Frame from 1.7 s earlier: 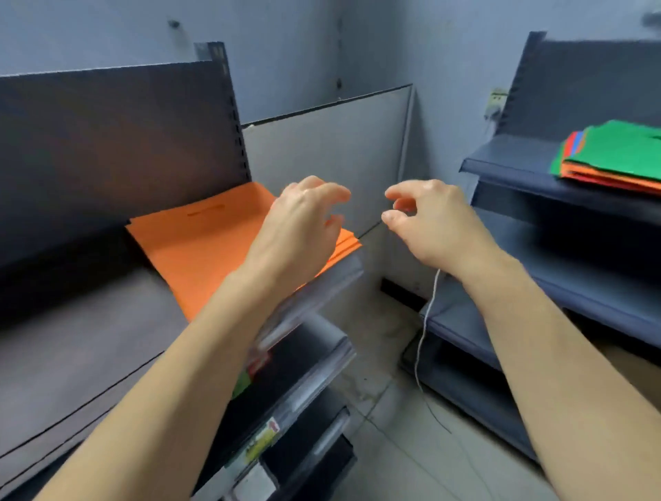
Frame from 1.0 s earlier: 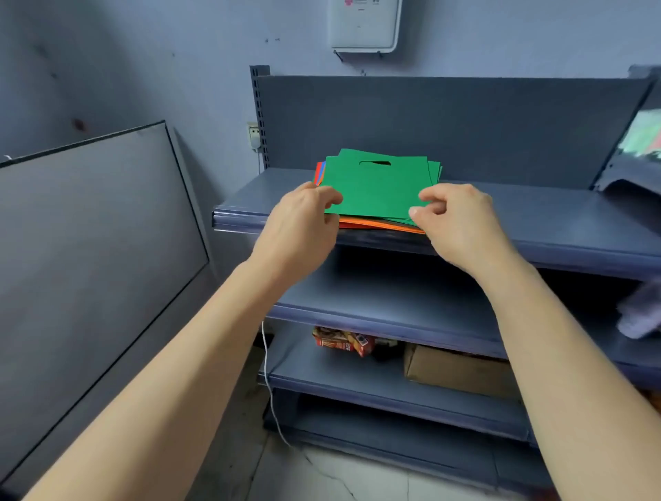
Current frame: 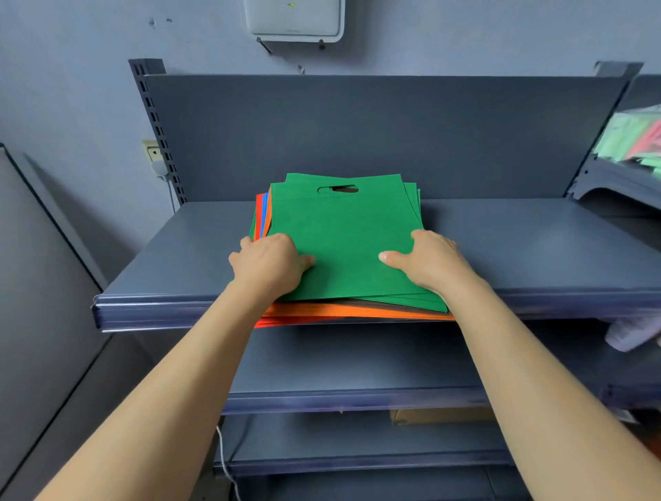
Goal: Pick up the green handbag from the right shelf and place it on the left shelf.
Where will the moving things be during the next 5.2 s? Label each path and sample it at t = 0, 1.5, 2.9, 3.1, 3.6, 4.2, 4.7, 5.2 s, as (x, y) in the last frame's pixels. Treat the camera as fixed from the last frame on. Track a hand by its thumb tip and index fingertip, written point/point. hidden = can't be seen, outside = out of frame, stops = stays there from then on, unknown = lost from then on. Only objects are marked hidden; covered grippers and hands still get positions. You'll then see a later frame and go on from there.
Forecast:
green handbag bundle: (347, 240) (353, 232) (361, 244) (368, 245) (381, 202) (202, 259) hidden hidden
left hand: (311, 250)/(282, 265) (297, 254)/(296, 226) (315, 240)/(289, 188) (300, 245)/(313, 209) (296, 201)/(321, 159) (141, 260)/(139, 193) unknown
right hand: (381, 250)/(414, 242) (378, 248)/(412, 230) (413, 235)/(445, 231) (423, 240)/(444, 225) (441, 187)/(431, 150) (258, 231)/(212, 194) outside unknown

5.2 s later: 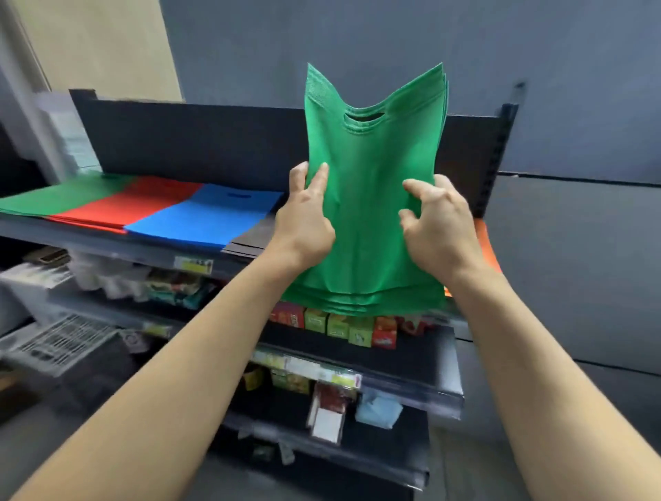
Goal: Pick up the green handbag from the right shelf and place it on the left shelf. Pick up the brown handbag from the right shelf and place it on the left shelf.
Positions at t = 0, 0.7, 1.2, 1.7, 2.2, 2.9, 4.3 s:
green handbag bundle: (368, 201) (89, 177) (12, 170) (12, 162) (36, 178) (34, 191) hidden
left hand: (316, 219)/(319, 160) (54, 190)/(44, 152) outside outside (26, 179)/(32, 164) (58, 163)/(69, 155) outside
right hand: (405, 205)/(407, 175) (148, 177)/(139, 163) (60, 176)/(48, 173) (61, 159)/(62, 147) (80, 183)/(92, 179) (84, 171)/(100, 169) outside

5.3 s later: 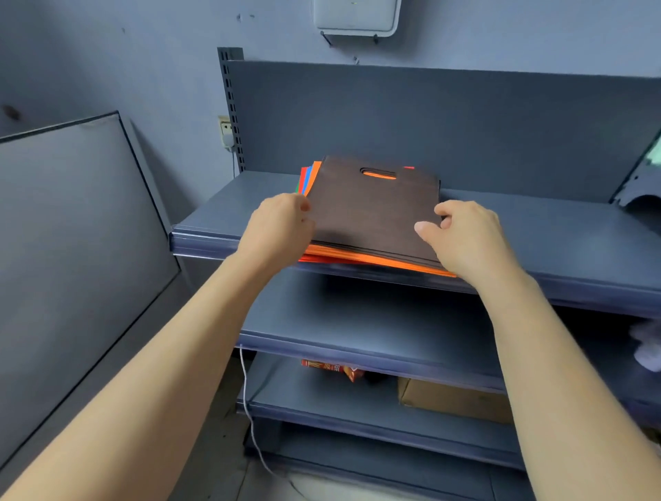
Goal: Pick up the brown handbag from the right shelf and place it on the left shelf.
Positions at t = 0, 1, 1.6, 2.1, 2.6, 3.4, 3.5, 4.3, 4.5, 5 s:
brown handbag bundle: (372, 209) (379, 207) (372, 209) (388, 172) (350, 168) hidden hidden hidden hidden hidden
left hand: (298, 218)/(302, 221) (319, 210)/(332, 209) (337, 196)/(316, 188) (334, 167)/(354, 135) (281, 181)/(289, 139) unknown
right hand: (420, 217)/(437, 201) (399, 218)/(427, 219) (403, 219)/(429, 214) (417, 203)/(444, 199) (412, 175)/(412, 153) outside unknown

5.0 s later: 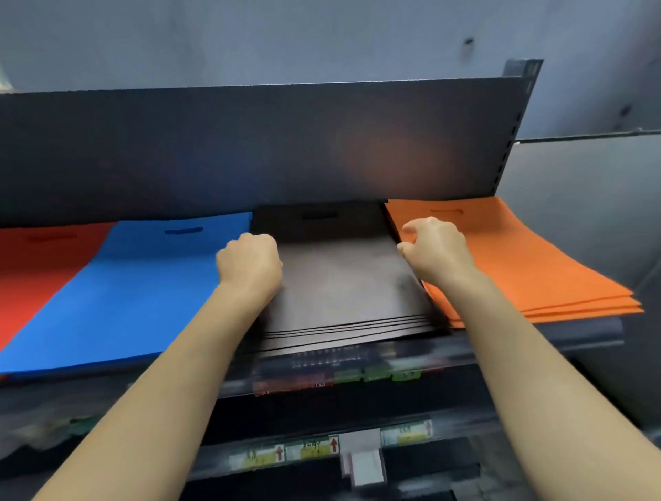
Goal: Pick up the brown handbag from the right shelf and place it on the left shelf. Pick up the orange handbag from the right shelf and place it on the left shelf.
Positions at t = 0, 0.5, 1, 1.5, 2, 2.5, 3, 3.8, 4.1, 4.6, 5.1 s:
left hand: (271, 257)/(260, 256) outside outside outside outside outside outside outside outside outside outside
right hand: (405, 240)/(407, 232) outside unknown

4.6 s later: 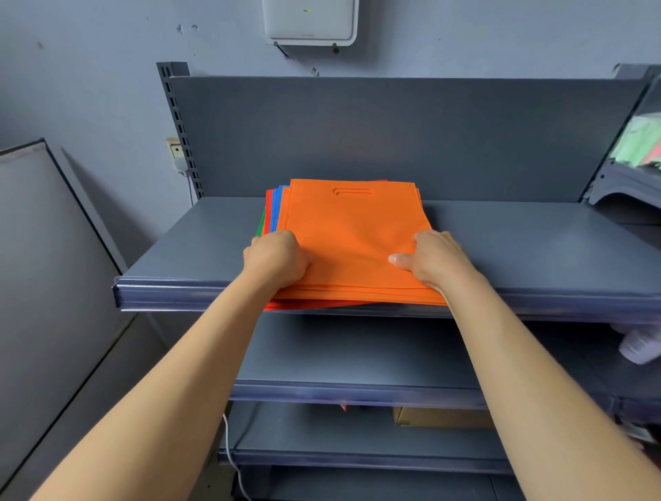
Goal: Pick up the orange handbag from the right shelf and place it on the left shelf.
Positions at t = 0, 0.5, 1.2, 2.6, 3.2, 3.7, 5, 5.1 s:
orange handbag bundle: (353, 240) (362, 223) (359, 239) (378, 255) (411, 257) (329, 245) hidden hidden
left hand: (305, 249)/(289, 257) (307, 252)/(324, 242) (312, 255)/(298, 248) (319, 248)/(325, 212) (348, 240)/(356, 210) (242, 288)/(270, 236) unknown
right hand: (390, 252)/(416, 243) (391, 252)/(416, 243) (395, 252)/(421, 242) (430, 250)/(464, 237) (471, 233)/(469, 204) (381, 235)/(357, 191) unknown

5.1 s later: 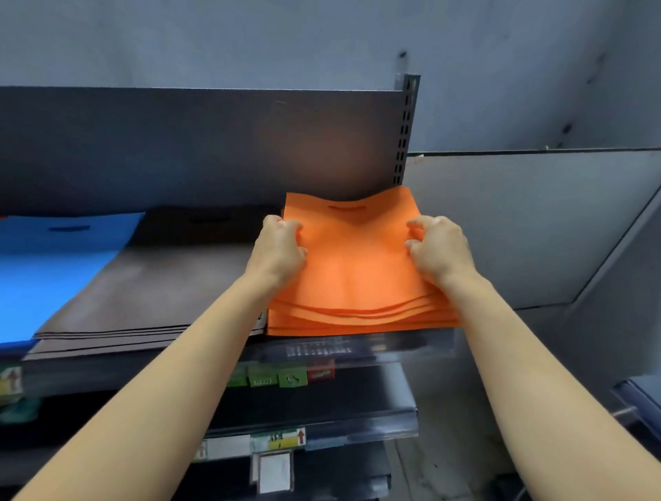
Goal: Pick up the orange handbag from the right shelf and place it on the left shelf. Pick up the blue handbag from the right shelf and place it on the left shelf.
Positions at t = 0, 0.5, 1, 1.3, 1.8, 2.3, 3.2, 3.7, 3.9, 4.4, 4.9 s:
orange handbag bundle: (353, 258) (364, 267) (364, 267) (364, 267) hidden hidden hidden hidden hidden hidden hidden
left hand: (303, 245)/(297, 222) (326, 246)/(321, 232) (653, 297)/outside outside outside outside outside outside outside outside outside
right hand: (410, 239)/(410, 220) (428, 232)/(434, 220) outside outside unknown

